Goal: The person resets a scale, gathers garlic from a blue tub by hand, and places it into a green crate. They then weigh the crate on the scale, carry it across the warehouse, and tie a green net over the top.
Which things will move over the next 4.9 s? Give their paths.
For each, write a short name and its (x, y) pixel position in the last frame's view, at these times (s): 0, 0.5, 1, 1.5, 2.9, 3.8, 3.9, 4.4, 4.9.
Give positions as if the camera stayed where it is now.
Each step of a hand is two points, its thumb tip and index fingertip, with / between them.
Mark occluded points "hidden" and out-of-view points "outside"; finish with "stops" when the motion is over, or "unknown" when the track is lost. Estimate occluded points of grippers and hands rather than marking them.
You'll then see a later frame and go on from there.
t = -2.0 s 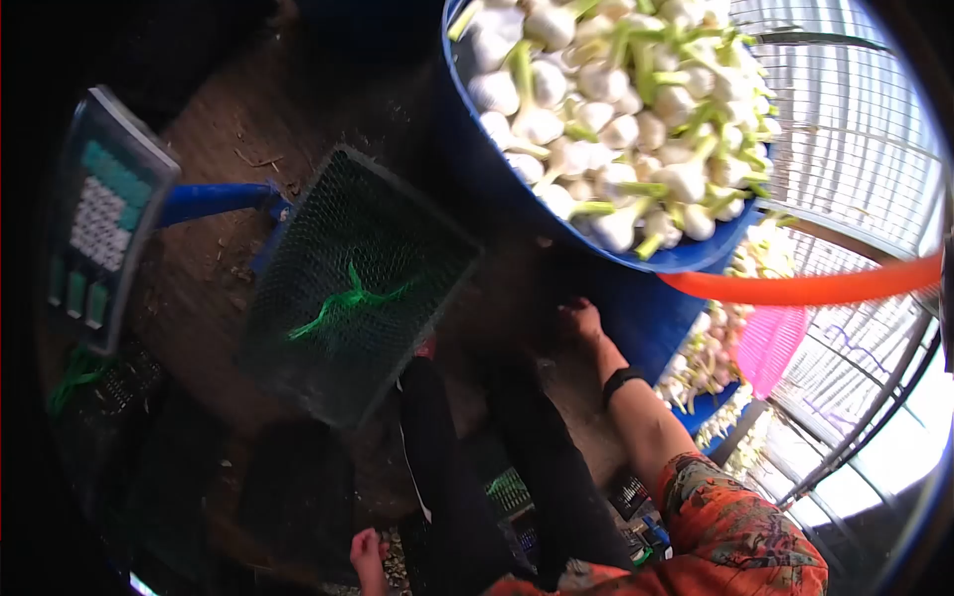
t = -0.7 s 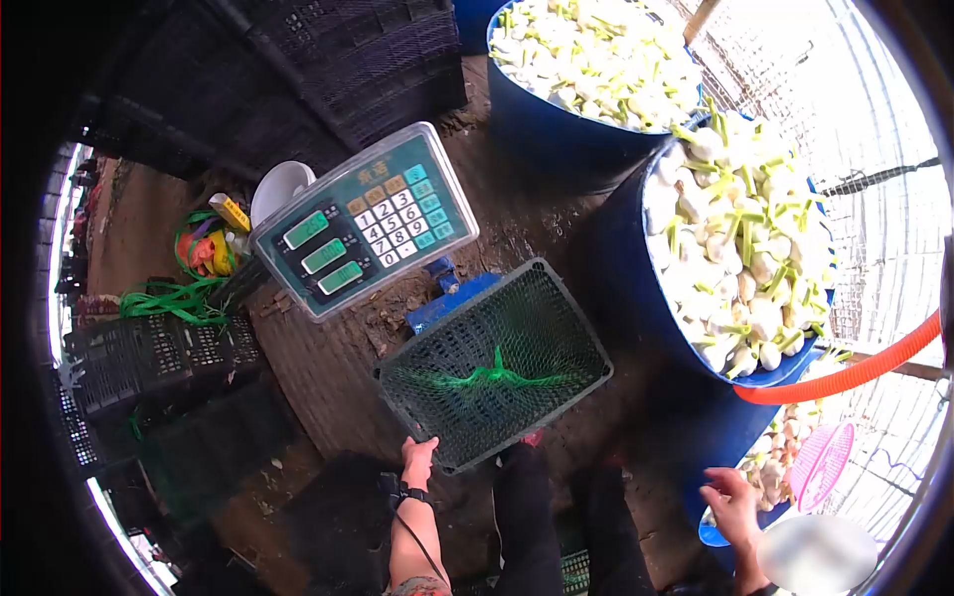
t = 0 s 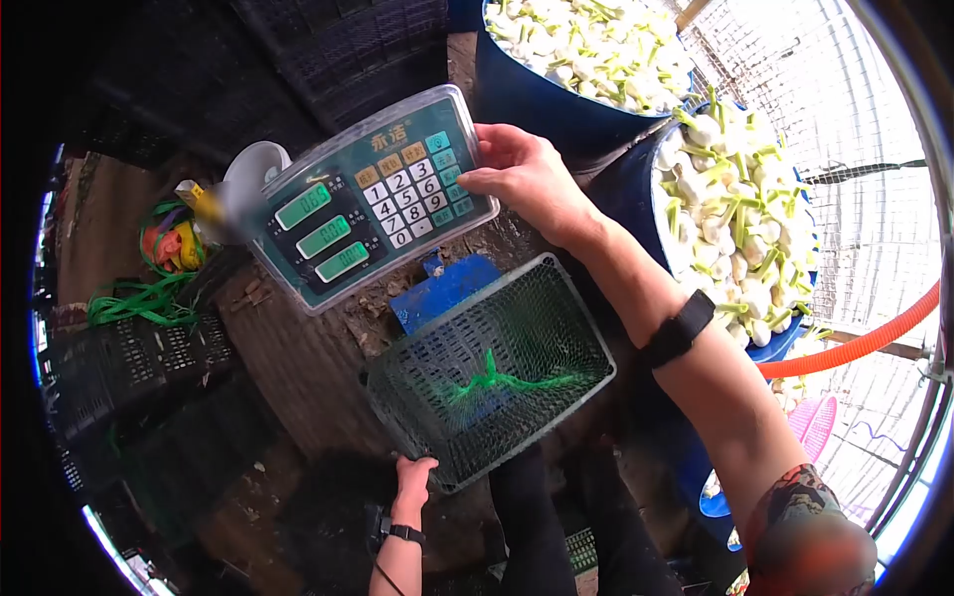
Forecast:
green crate lined with net: (489, 372) (492, 398) (486, 394) (475, 356) (491, 335) stops
pink plastic colander: (809, 432) (809, 432) (809, 432) (809, 432) (809, 432) (809, 432) (809, 432) (816, 426) (824, 413)
left hand: (435, 461)/(427, 447) (434, 490)/(423, 477) (429, 488)/(419, 474) (412, 439)/(403, 429) (753, 492)/(760, 473) (735, 458)/(747, 439) (732, 462)/(742, 445) (784, 406)/(793, 389) (791, 428)/(801, 410)
right hand: (463, 178)/(470, 135) (452, 157)/(460, 148) (585, 229)/(591, 218) (650, 399)/(658, 386) (737, 505)/(733, 503) (711, 451)/(719, 433) (712, 456)/(713, 441) (804, 458)/(804, 449) (775, 453)/(790, 436)

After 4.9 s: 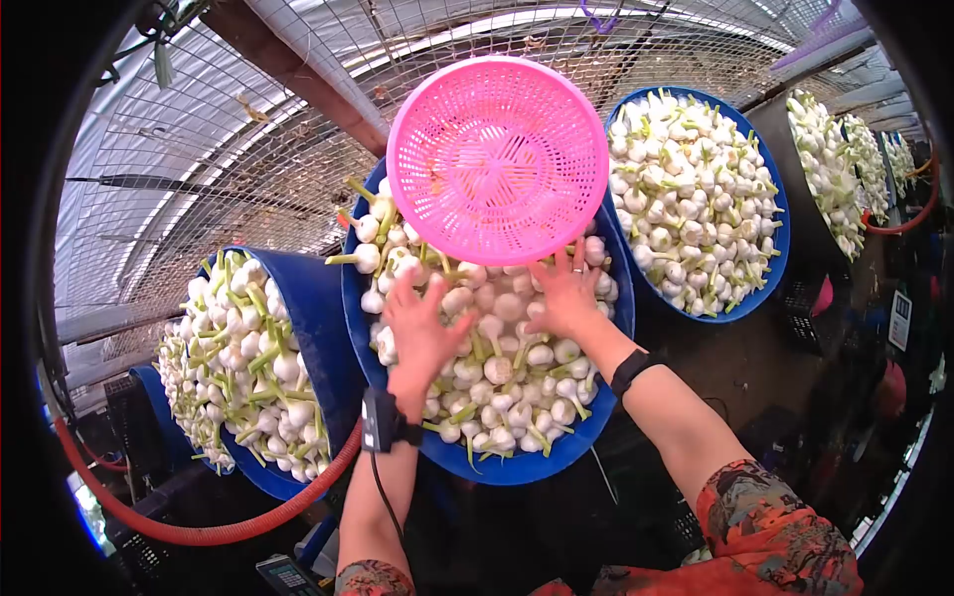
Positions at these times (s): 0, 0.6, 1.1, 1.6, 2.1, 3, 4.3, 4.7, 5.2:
handful of garlic bulbs: hidden hidden hidden hidden hidden hidden (520, 406) (542, 403) (466, 470)
left hand: (474, 321)/(450, 288) (449, 272)/(433, 243) (451, 215)/(437, 176) (467, 246)/(455, 195) (477, 380)/(447, 323) (466, 434)/(444, 417) (472, 387)/(464, 382) (493, 411)/(476, 400) (367, 549)/(354, 532)
right hand: (533, 328)/(532, 262) (517, 312)/(514, 270) (526, 241)/(534, 209) (533, 258)/(535, 217) (530, 365)/(513, 308) (560, 434)/(562, 408) (541, 376)/(512, 378) (563, 394)/(535, 385) (422, 530)/(399, 516)

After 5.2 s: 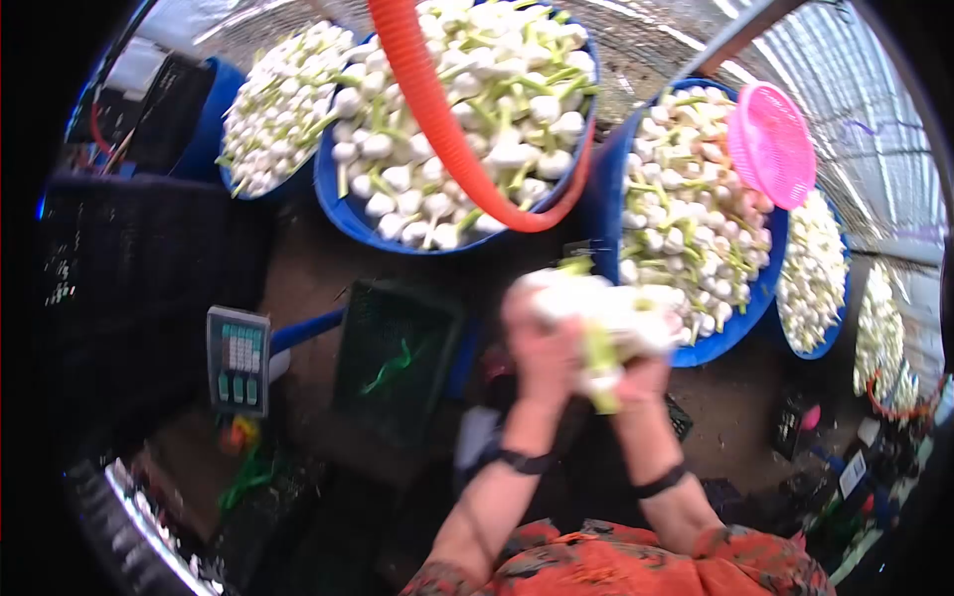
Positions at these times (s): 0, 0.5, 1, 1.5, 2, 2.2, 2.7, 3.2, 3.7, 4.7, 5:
handful of garlic bulbs: (604, 325) (390, 348) (390, 348) (390, 348) (390, 348) (390, 348) hidden hidden hidden hidden hidden
handful of garlic bulbs: hidden hidden (690, 252) (678, 275) (725, 285) (739, 292) (385, 346) hidden hidden hidden hidden
handful of garlic bulbs: hidden hidden hidden hidden hidden hidden hidden hidden hidden (709, 286) (758, 275)
left hand: (571, 315)/(552, 290) (512, 281)/(497, 263) (702, 213)/(667, 189) (698, 240)/(679, 243) (734, 259)/(727, 255) (738, 276)/(728, 263) (369, 351)/(378, 350) (714, 259)/(722, 237) (720, 266)/(712, 231) (711, 263)/(693, 253) (762, 276)/(748, 262)
right hand: (673, 312)/(637, 293) (613, 311)/(604, 303) (725, 270)/(687, 272) (698, 273)/(676, 267) (746, 279)/(733, 271) (760, 295)/(742, 280) (404, 335)/(418, 319) (724, 303)/(719, 305) (733, 272)/(731, 305) (737, 278)/(722, 280) (772, 292)/(759, 284)

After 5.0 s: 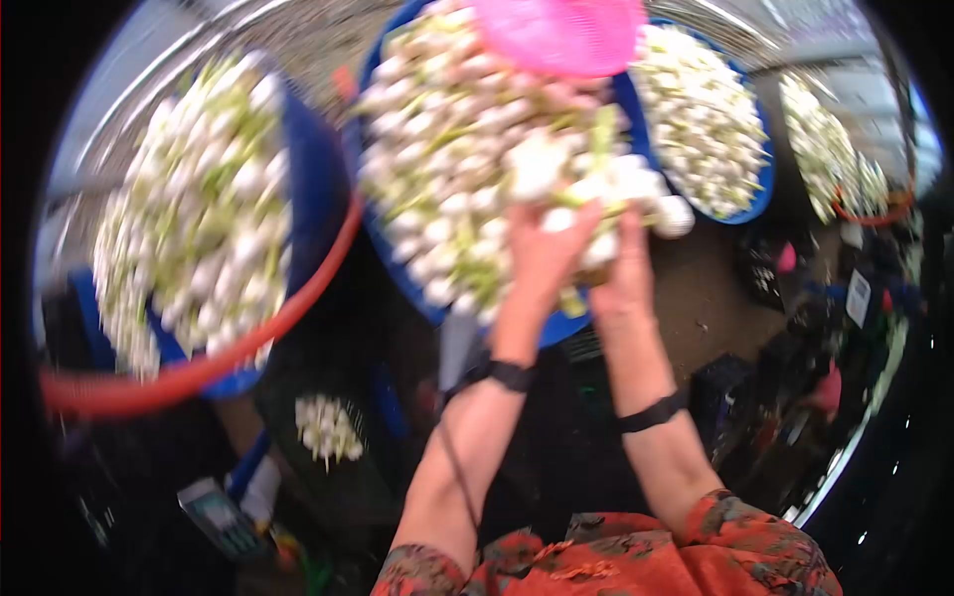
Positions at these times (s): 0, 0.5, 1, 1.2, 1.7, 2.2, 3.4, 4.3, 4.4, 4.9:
handful of garlic bulbs: (593, 197) (298, 472) hidden hidden hidden hidden hidden hidden hidden hidden
handful of garlic bulbs: hidden hidden hidden hidden (489, 264) (496, 239) (305, 481) hidden hidden hidden
left hand: (591, 205)/(566, 189) (297, 486)/(289, 473) (345, 376)/(341, 357) (447, 226)/(414, 219) (452, 201)/(414, 222) (470, 190)/(466, 201) (269, 491)/(263, 473) (433, 203)/(405, 229) (440, 203)/(423, 231) (453, 204)/(457, 229)
right hand: (626, 212)/(612, 199) (304, 478)/(311, 452) (476, 333)/(473, 321) (557, 247)/(541, 260) (546, 227)/(516, 237) (533, 219)/(503, 215) (294, 447)/(292, 435) (560, 237)/(546, 259) (552, 243)/(529, 254) (537, 239)/(510, 249)

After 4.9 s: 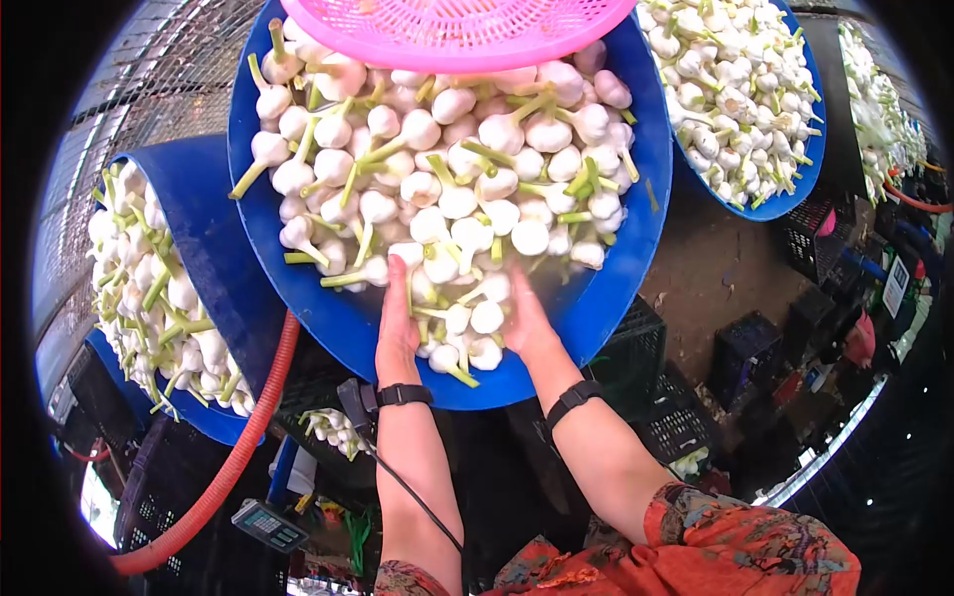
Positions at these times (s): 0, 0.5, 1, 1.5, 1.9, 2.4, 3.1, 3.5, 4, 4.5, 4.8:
handful of garlic bulbs: (461, 310) (462, 314) (444, 332) (325, 504) (326, 464) hidden hidden hidden hidden hidden hidden
handful of garlic bulbs: hidden hidden hidden hidden hidden (486, 298) (483, 306) (491, 404) (322, 505) (330, 446) hidden
left hand: (390, 256)/(416, 257) (412, 275)/(412, 272) (425, 329)/(416, 314) (309, 515)/(305, 508) (346, 478)/(354, 468) (382, 305)/(365, 298) (455, 285)/(424, 277) (459, 444)/(381, 402) (310, 517)/(310, 506) (345, 449)/(323, 448) (376, 450)/(355, 449)
right hand: (511, 261)/(483, 269) (497, 280)/(471, 279) (511, 334)/(485, 303) (318, 515)/(318, 502) (308, 489)/(315, 464) (539, 277)/(554, 275) (521, 273)/(501, 268) (558, 354)/(513, 331) (304, 485)/(308, 479) (340, 442)/(321, 439) (348, 440)/(321, 435)

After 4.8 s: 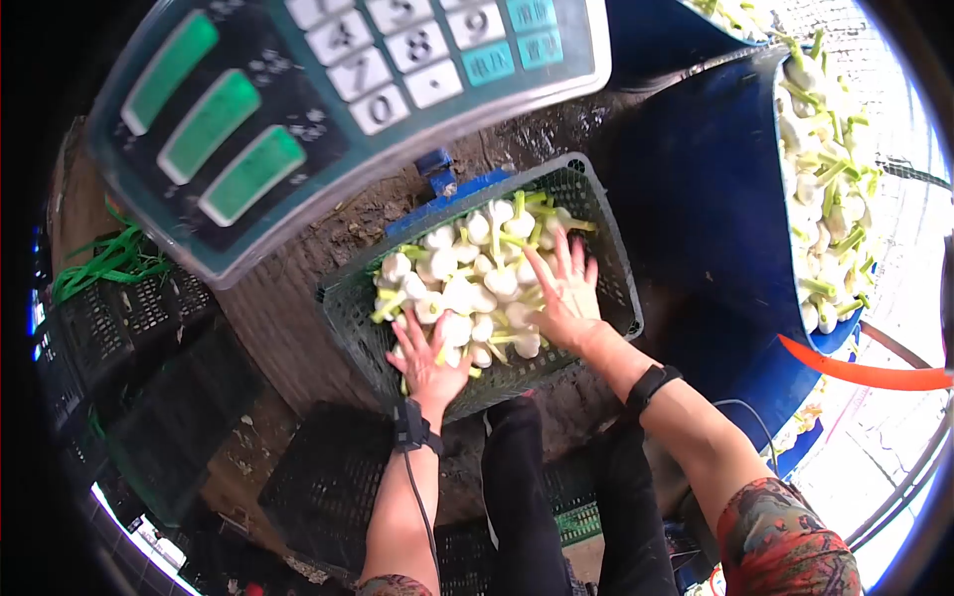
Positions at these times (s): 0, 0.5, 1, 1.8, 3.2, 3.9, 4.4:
handful of garlic bulbs: hidden hidden hidden (765, 466) (585, 323) hidden hidden
left hand: (470, 357)/(449, 309) (474, 360)/(443, 322) (801, 480)/(806, 471) (775, 462)/(773, 457) (679, 378)/(665, 337) (787, 109)/(769, 96) (787, 107)/(772, 105)
right hand: (529, 321)/(521, 259) (535, 338)/(518, 290) (769, 460)/(757, 455) (759, 462)/(748, 450) (842, 310)/(829, 304) (789, 254)/(789, 260) (784, 255)/(793, 255)

